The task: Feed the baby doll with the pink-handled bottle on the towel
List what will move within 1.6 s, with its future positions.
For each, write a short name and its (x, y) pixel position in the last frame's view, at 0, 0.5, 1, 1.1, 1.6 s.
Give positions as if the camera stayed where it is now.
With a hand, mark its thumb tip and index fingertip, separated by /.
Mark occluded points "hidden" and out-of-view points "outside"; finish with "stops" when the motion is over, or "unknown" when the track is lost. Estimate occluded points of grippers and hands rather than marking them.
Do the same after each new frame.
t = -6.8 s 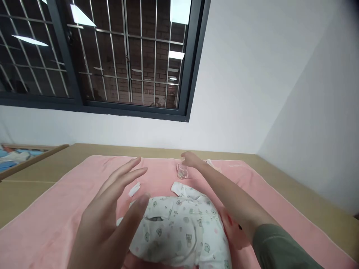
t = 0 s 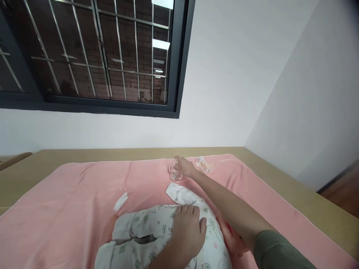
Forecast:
pink-handled baby bottle: (176, 171) (179, 172) (183, 170) stops
right hand: (174, 167)/(175, 158) (180, 166)/(179, 159) (184, 167)/(180, 160) (184, 167)/(180, 160) (188, 165)/(186, 157)

